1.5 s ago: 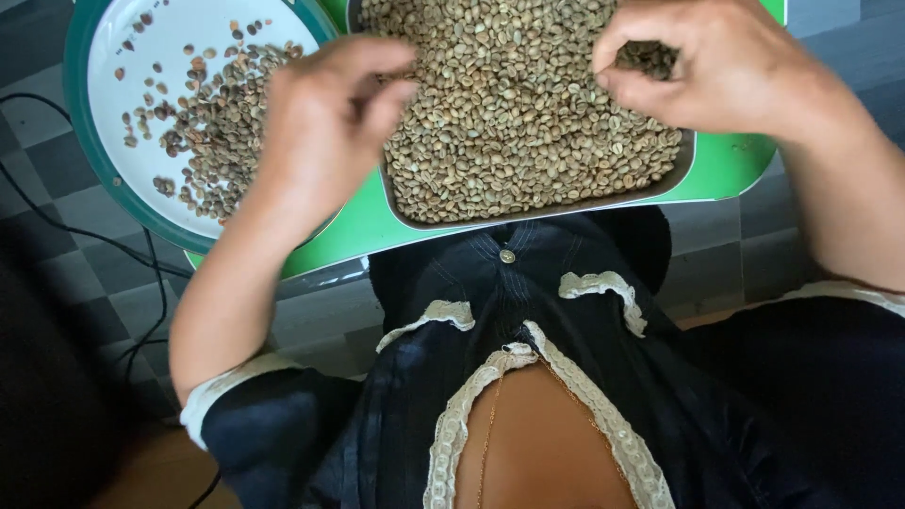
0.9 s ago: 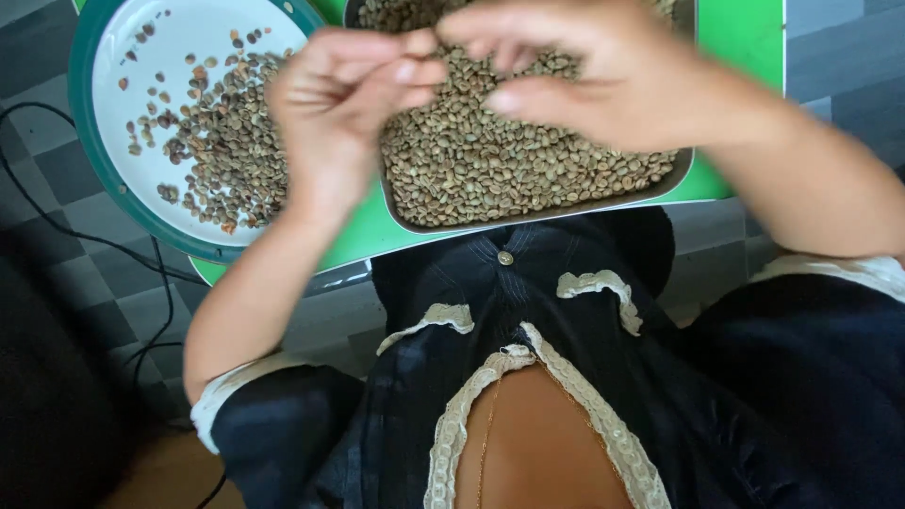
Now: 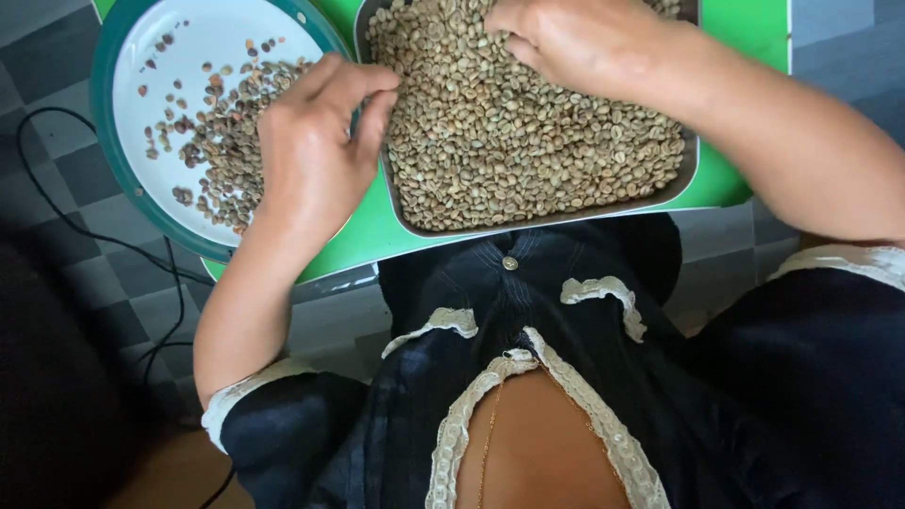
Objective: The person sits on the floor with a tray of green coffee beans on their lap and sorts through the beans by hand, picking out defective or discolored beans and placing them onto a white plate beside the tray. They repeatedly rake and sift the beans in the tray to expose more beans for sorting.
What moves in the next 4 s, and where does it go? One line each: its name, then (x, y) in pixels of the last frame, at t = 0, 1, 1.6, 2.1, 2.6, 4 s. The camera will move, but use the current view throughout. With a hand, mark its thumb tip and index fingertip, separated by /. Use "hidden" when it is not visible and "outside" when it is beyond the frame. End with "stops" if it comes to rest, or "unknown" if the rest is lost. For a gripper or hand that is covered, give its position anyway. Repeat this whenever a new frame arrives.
pile of green coffee beans: (526, 113) (526, 113) (521, 105) (518, 88) (531, 101) (527, 106)
left hand: (383, 97)/(389, 82) (520, 21)/(529, 13) (281, 142)/(272, 116) (376, 134)/(376, 113) (416, 102)/(420, 95) (351, 107)/(353, 94)
right hand: (519, 44)/(505, 37) (633, 81)/(614, 44) (565, 98)/(526, 32) (512, 158)/(472, 148) (628, 104)/(595, 97) (543, 87)/(537, 77)

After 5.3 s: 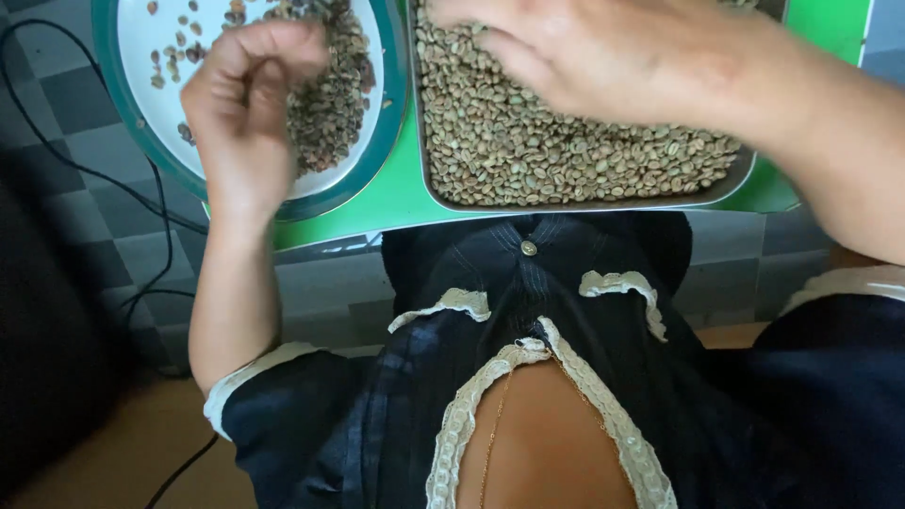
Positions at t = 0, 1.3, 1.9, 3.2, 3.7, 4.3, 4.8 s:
pile of green coffee beans: (580, 106) (580, 106) (575, 71) (589, 84) stops
left hand: (302, 74)/(305, 34) outside (258, 97)/(255, 81) (470, 196)/(474, 170) (495, 162)/(530, 99) (313, 118)/(315, 82) (463, 143)/(468, 76)
right hand: (488, 38)/(420, 14) (717, 83)/(697, 69) (715, 127)/(715, 54) (592, 86)/(576, 81) (606, 54)/(598, 70) (606, 35)/(580, 27) (655, 48)/(650, 74)

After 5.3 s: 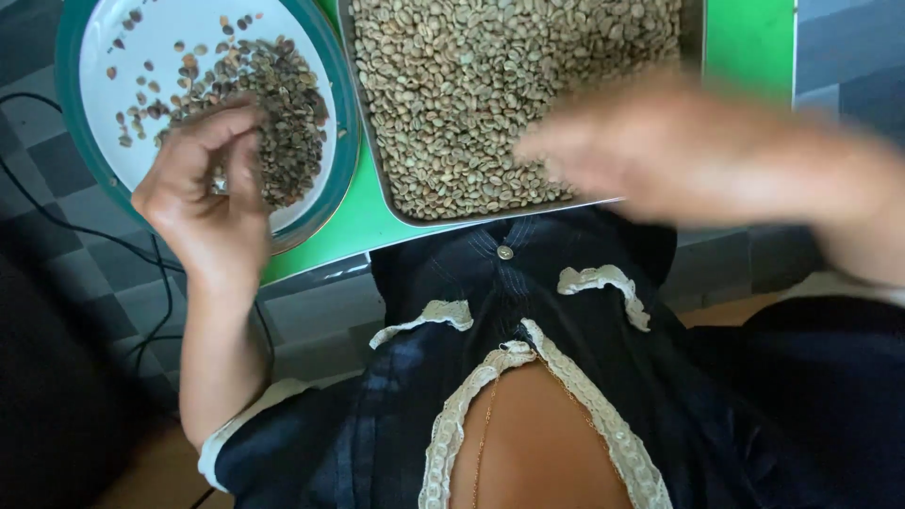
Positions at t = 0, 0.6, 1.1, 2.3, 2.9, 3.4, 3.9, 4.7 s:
pile of green coffee beans: (518, 93) (513, 91) (513, 89) (522, 86) (512, 70) hidden hidden (503, 89)
left hand: (257, 146)/(253, 118) (395, 188)/(402, 158) (424, 172)/(402, 67) (383, 168)/(390, 166) (384, 166)/(392, 166) (378, 161)/(385, 155) (355, 164)/(360, 146) (345, 182)/(316, 149)
right hand: (555, 176)/(509, 159) (600, 127)/(546, 140) (672, 103)/(663, 16) (638, 192)/(553, 184) (542, 107)/(503, 85) unknown

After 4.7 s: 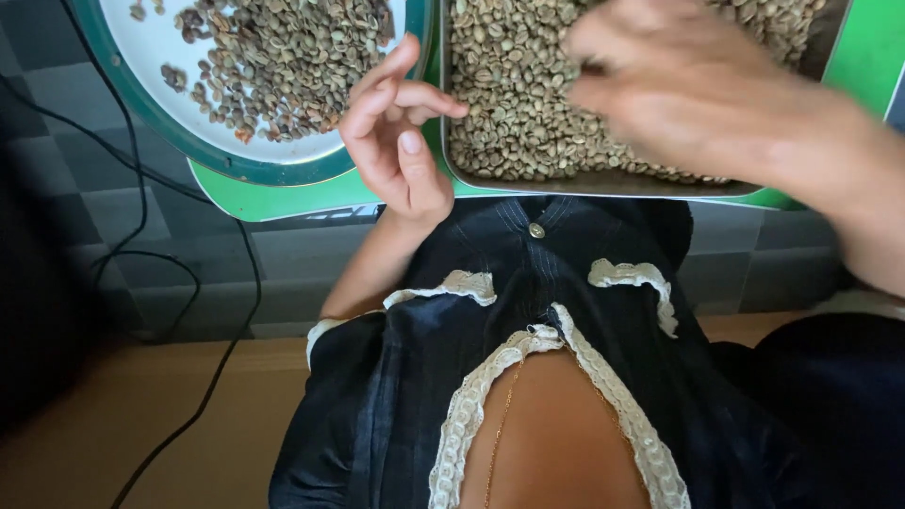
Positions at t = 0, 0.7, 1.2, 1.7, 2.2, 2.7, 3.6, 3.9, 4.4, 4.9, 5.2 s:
pile of green coffee beans: (608, 59) (626, 63) (626, 63) (626, 63) (626, 63) (626, 63) (634, 52) (630, 51) (635, 28) stops
left hand: (410, 129)/(388, 83) (418, 134)/(387, 86) (418, 132)/(388, 88) (385, 144)/(371, 120) (362, 167)/(344, 138) (365, 176)/(342, 150) (394, 178)/(371, 156) (401, 173)/(382, 151) (408, 166)/(396, 148) (407, 163)/(396, 145) (399, 166)/(383, 147)
right hand: (615, 114)/(594, 107) (499, 149)/(486, 149) (495, 154)/(498, 150) (517, 26)/(525, 59) outside/(415, 2) (463, 0)/(445, 12) (714, 96)/(672, 69) (732, 92)/(692, 78) (557, 146)/(558, 137) (547, 132)/(547, 124) (429, 42)/(444, 67)

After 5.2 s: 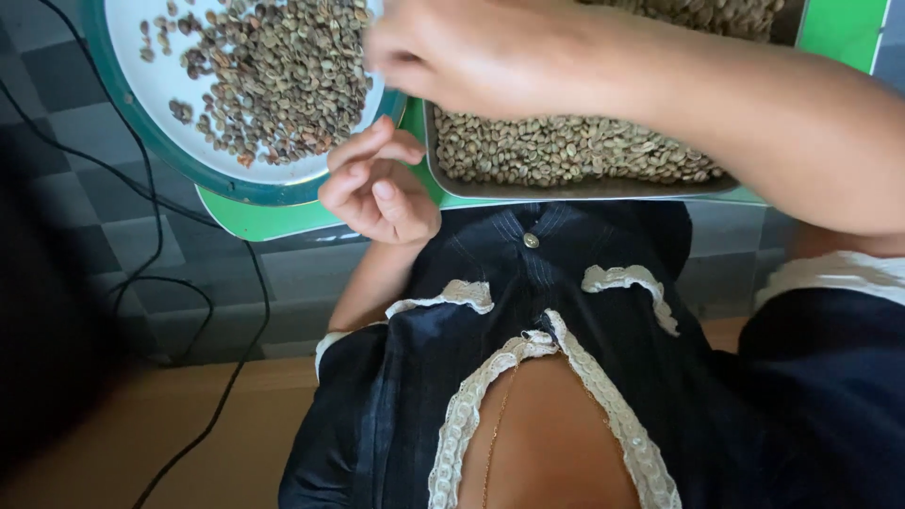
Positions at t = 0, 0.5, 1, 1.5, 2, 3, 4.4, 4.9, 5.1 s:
pile of green coffee beans: (587, 130) (587, 130) (587, 130) (587, 130) (572, 66) (585, 58) (573, 72) (581, 61) (590, 63)
left hand: (381, 184)/(364, 166) (385, 176)/(368, 162) (388, 173)/(373, 161) (389, 169)/(378, 161) (392, 177)/(414, 167) (399, 164)/(420, 157) (401, 172)/(420, 163) (413, 174)/(413, 168) (414, 172)/(415, 165)
right hand: (402, 66)/(418, 88) (494, 28)/(471, 52) (487, 50)/(487, 42) (416, 8)/(403, 19) (505, 30)/outside (486, 124)/(470, 99) (641, 86)/(630, 14) (623, 119)/(611, 67) (604, 118)/(546, 84)

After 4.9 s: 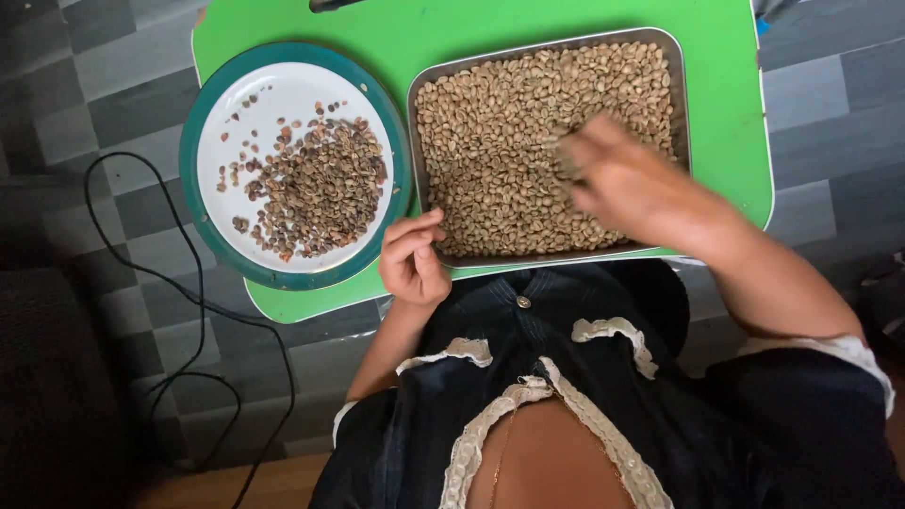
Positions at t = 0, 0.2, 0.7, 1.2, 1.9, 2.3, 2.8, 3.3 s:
pile of green coffee beans: (544, 153) (548, 153) (548, 148) (543, 157) (555, 177) (552, 169) stops
left hand: (426, 241)/(427, 236) (427, 240)/(428, 235) (425, 234)/(430, 226) (420, 234)/(436, 227) (436, 266)/(447, 259) (446, 250)/(446, 246) (443, 247)/(444, 241) (445, 253)/(438, 245)
right hand: (585, 190)/(570, 155) (568, 190)/(522, 170) (538, 120)/(524, 124) (573, 133)/(562, 125) (554, 239)/(497, 215) (607, 117)/(581, 114) (584, 141)/(568, 148) (575, 139)/(543, 138)

